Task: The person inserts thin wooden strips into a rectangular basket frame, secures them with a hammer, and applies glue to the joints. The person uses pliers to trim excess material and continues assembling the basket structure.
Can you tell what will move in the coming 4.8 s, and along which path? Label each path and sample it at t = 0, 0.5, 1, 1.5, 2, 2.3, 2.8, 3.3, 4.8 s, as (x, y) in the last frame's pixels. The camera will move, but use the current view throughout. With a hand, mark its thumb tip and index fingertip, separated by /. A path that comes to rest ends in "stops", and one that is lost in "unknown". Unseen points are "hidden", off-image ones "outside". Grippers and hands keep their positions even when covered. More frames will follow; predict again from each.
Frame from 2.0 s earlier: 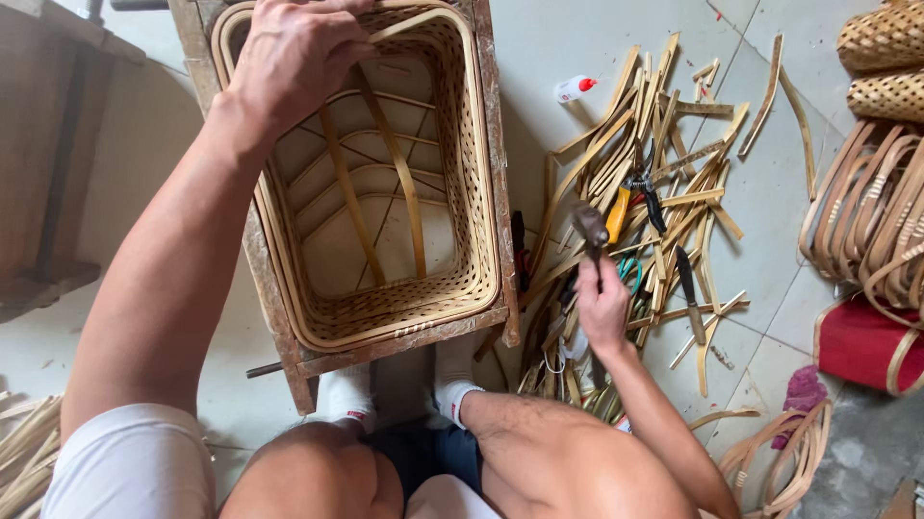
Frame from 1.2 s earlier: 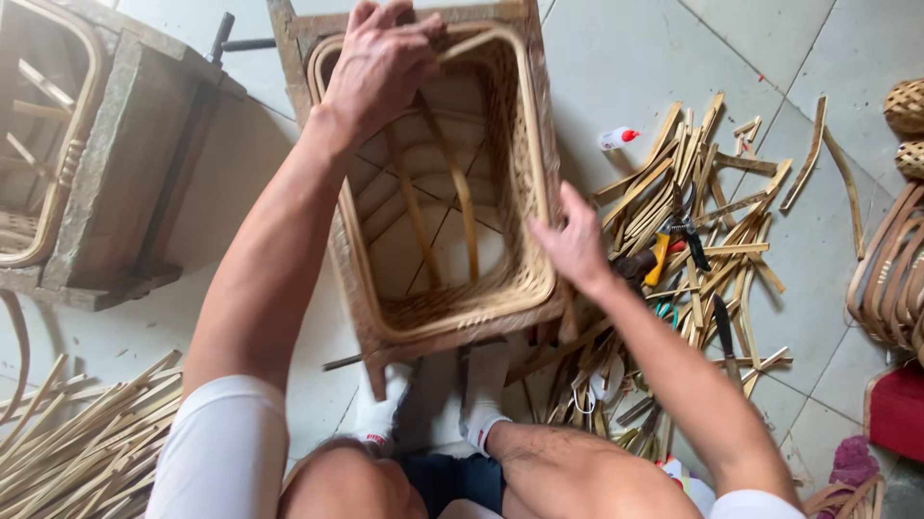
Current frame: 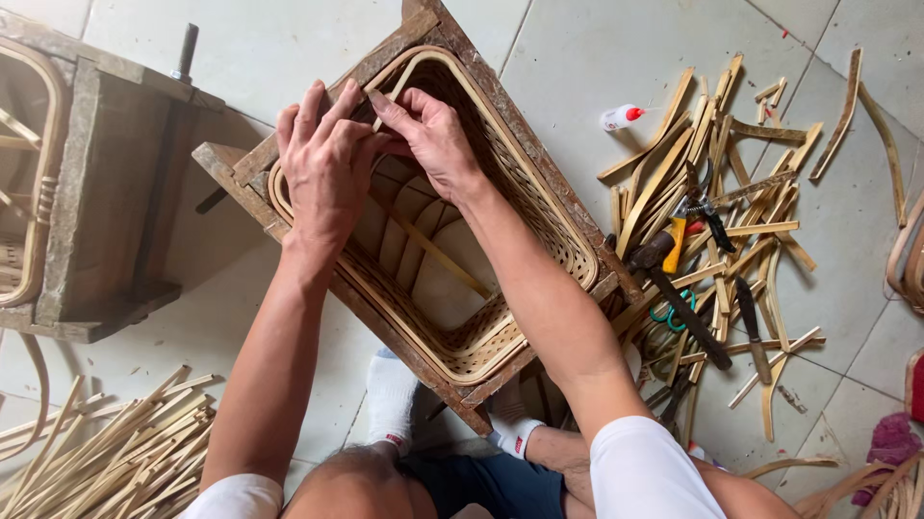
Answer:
wooden mold frame with woven basket: (430, 216) (426, 218) (424, 216) (422, 212) (416, 222) (418, 231) (431, 222) (432, 221) (424, 227)
left hand: (383, 136)/(365, 133) (377, 135)/(360, 134) (375, 134)/(360, 133) (375, 136)/(361, 127) (360, 125)/(355, 118) (370, 132)/(358, 137) (375, 144)/(363, 143) (375, 145)/(366, 140) (348, 142)/(343, 133)
right hand: (381, 100)/(382, 114) (382, 99)/(379, 106) (383, 103)/(377, 105) (370, 94)/(373, 94) (361, 103)/(364, 103) (355, 274)/(352, 262) (329, 276)/(332, 271) (334, 277)/(340, 271) (530, 171)/(483, 165)

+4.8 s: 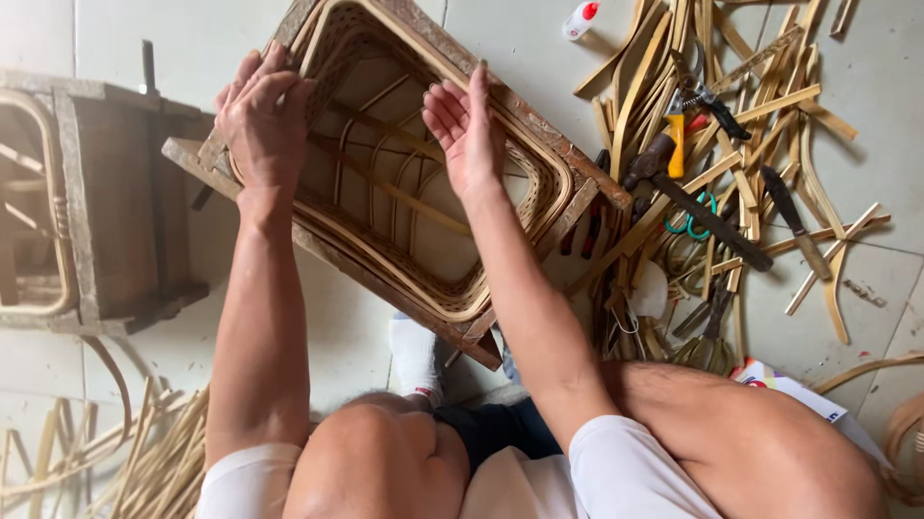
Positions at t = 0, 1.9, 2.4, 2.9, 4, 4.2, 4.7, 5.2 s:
wooden mold frame with woven basket: (401, 161) hidden hidden (381, 162) (401, 183) (388, 181) (403, 175) (405, 184)
thin bamboo strip: hidden (650, 107) (612, 127) (670, 148) (462, 127) (450, 129) (446, 125) (439, 135)
right hand: (485, 70)/(444, 82) (707, 51)/(700, 63) (618, 108)/(625, 113) (622, 38)/(627, 33) (353, 58)/(334, 32) (349, 78)/(333, 55) (350, 89)/(338, 78) (365, 115)/(358, 71)

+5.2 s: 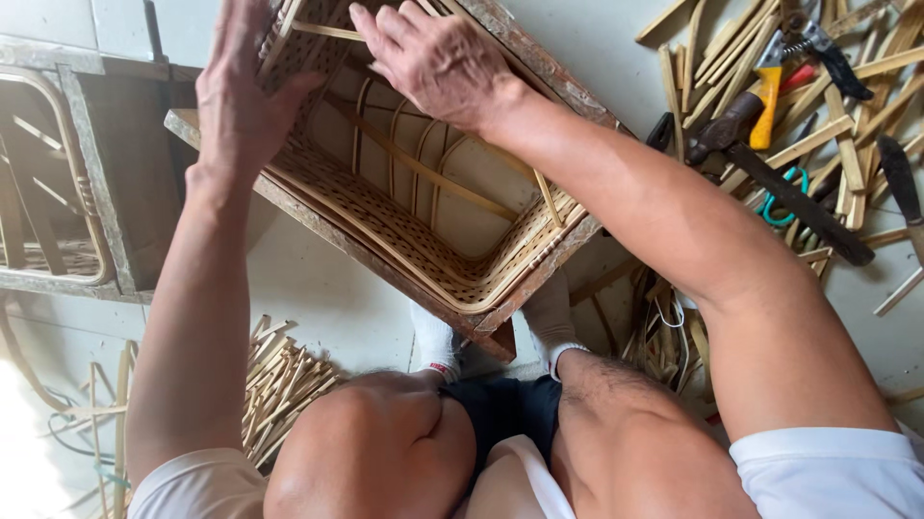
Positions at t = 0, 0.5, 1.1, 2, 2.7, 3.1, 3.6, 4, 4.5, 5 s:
wooden mold frame with woven basket: (419, 144) (412, 127) (362, 129) (357, 150) (376, 129) (375, 127) (348, 137) (379, 136) (368, 122) (383, 135)
hammer: (772, 183) (772, 183) (819, 167) outside (73, 144) (158, 303) (639, 244) (653, 237) (704, 141) (827, 236)
thin bamboo strip: (462, 79) (391, 19) stops
left hand: (302, 71)/(259, 2) (257, 106)/(212, 128) (252, 143)/(203, 135) (223, 112)/(191, 128) (236, 180)/(206, 184) (193, 145)/(198, 141) (401, 299)/(393, 223) (433, 288)/(422, 232) (428, 300)/(416, 236) (387, 261)/(347, 207)
right hand: (368, 60)/(353, 4) (574, 233)/(574, 217) (769, 156)/(810, 116) outside (173, 144)/(147, 95) (233, 302)/(198, 256) (670, 244)/(661, 192) (650, 236)/(661, 187) (665, 167)/(673, 119) (787, 222)/(813, 202)

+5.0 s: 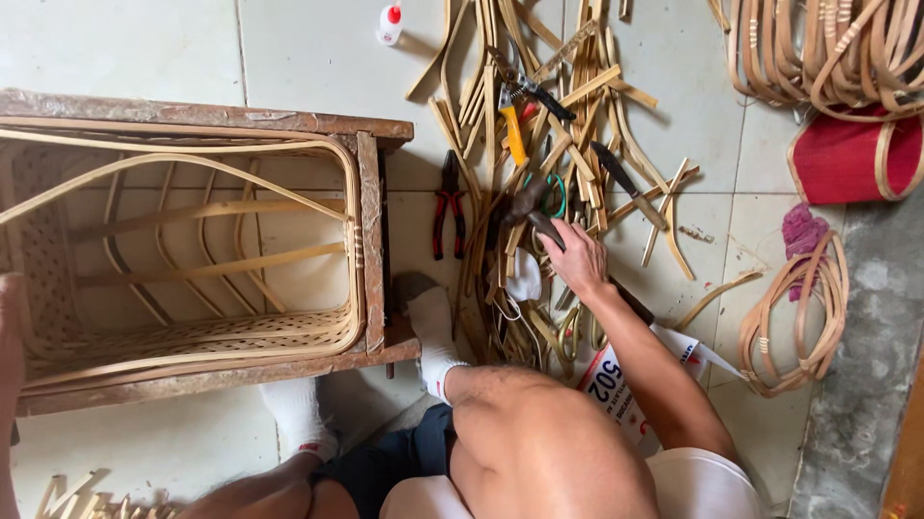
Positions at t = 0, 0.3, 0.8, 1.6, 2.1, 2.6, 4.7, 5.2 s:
wooden mold frame with woven basket: (173, 252) (157, 248) (155, 286) (166, 283) (225, 229) (155, 248) hidden hidden
thin bamboo strip: hidden hidden (484, 66) (482, 59) (554, 71) (158, 208) (153, 195) (153, 195)
left hand: (209, 367)/(149, 329) (216, 359)/(166, 333) (209, 352)/(166, 328) (132, 281)/(96, 257) (26, 237)/outside outside unknown
right hand: (540, 234)/(549, 217) (509, 128)/(512, 118) (504, 87)/(509, 98) (487, 60)/(497, 60) outside outside unknown

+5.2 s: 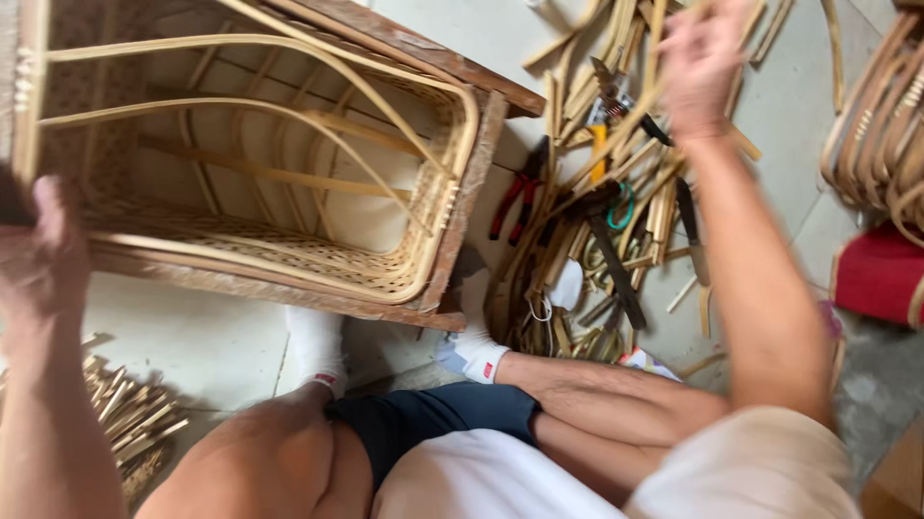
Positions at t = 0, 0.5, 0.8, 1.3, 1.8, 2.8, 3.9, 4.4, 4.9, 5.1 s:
wooden mold frame with woven basket: hidden (252, 152) (249, 148) (264, 154) (261, 149) (246, 141) (241, 111) (265, 101) (285, 63) (285, 63)
thin bamboo strip: (650, 101) (407, 128) (202, 151) (246, 157) (258, 160) (217, 157) (318, 98) stops
thin bamboo strip: hidden hidden hidden hidden hidden hidden (601, 80) (556, 27) (480, 62) (454, 42)

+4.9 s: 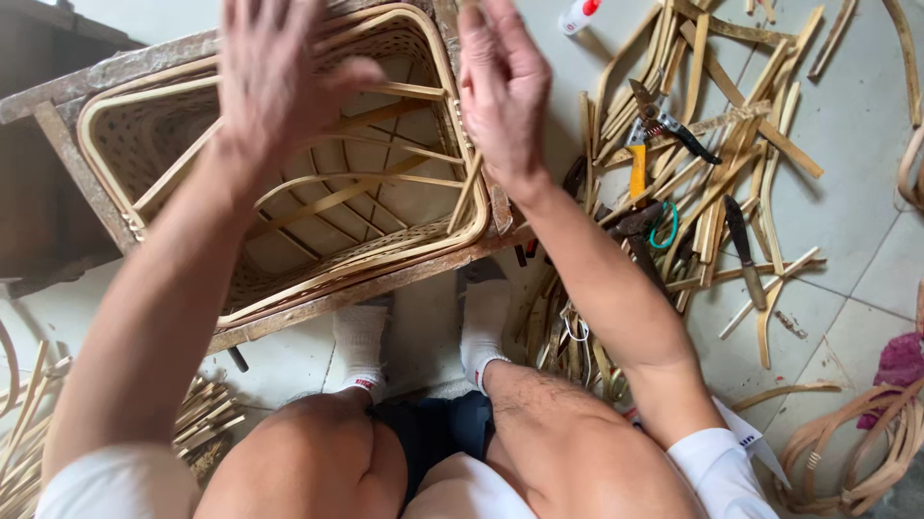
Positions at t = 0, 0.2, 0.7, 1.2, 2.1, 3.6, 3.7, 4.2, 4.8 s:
wooden mold frame with woven basket: (282, 166) (282, 166) (283, 165) (282, 171) (276, 170) (315, 177) (322, 183) (321, 194) (286, 179)
thin bamboo strip: (476, 144) (455, 120) (454, 124) (460, 129) (451, 129) (443, 137) (446, 147) stops
thin bamboo strip: hidden hidden hidden hidden hidden hidden hidden (671, 61) (401, 167)
left hand: (396, 115)/(341, 18) (421, 288)/(396, 210) (412, 286)/(400, 251) (409, 283)/(389, 268) (395, 289)/(391, 259) (367, 62)/(307, 31) (367, 72)/(306, 40) (363, 80)/(289, 57) (364, 307)/(341, 254)
right hand: (476, 27)/outside (434, 37)/outside (431, 55)/(425, 12) (443, 53)/(439, 14) (419, 61)/(409, 20) (445, 71)/(447, 41) (572, 46)/(565, 26) (655, 49)/(662, 49) (389, 70)/(386, 10)

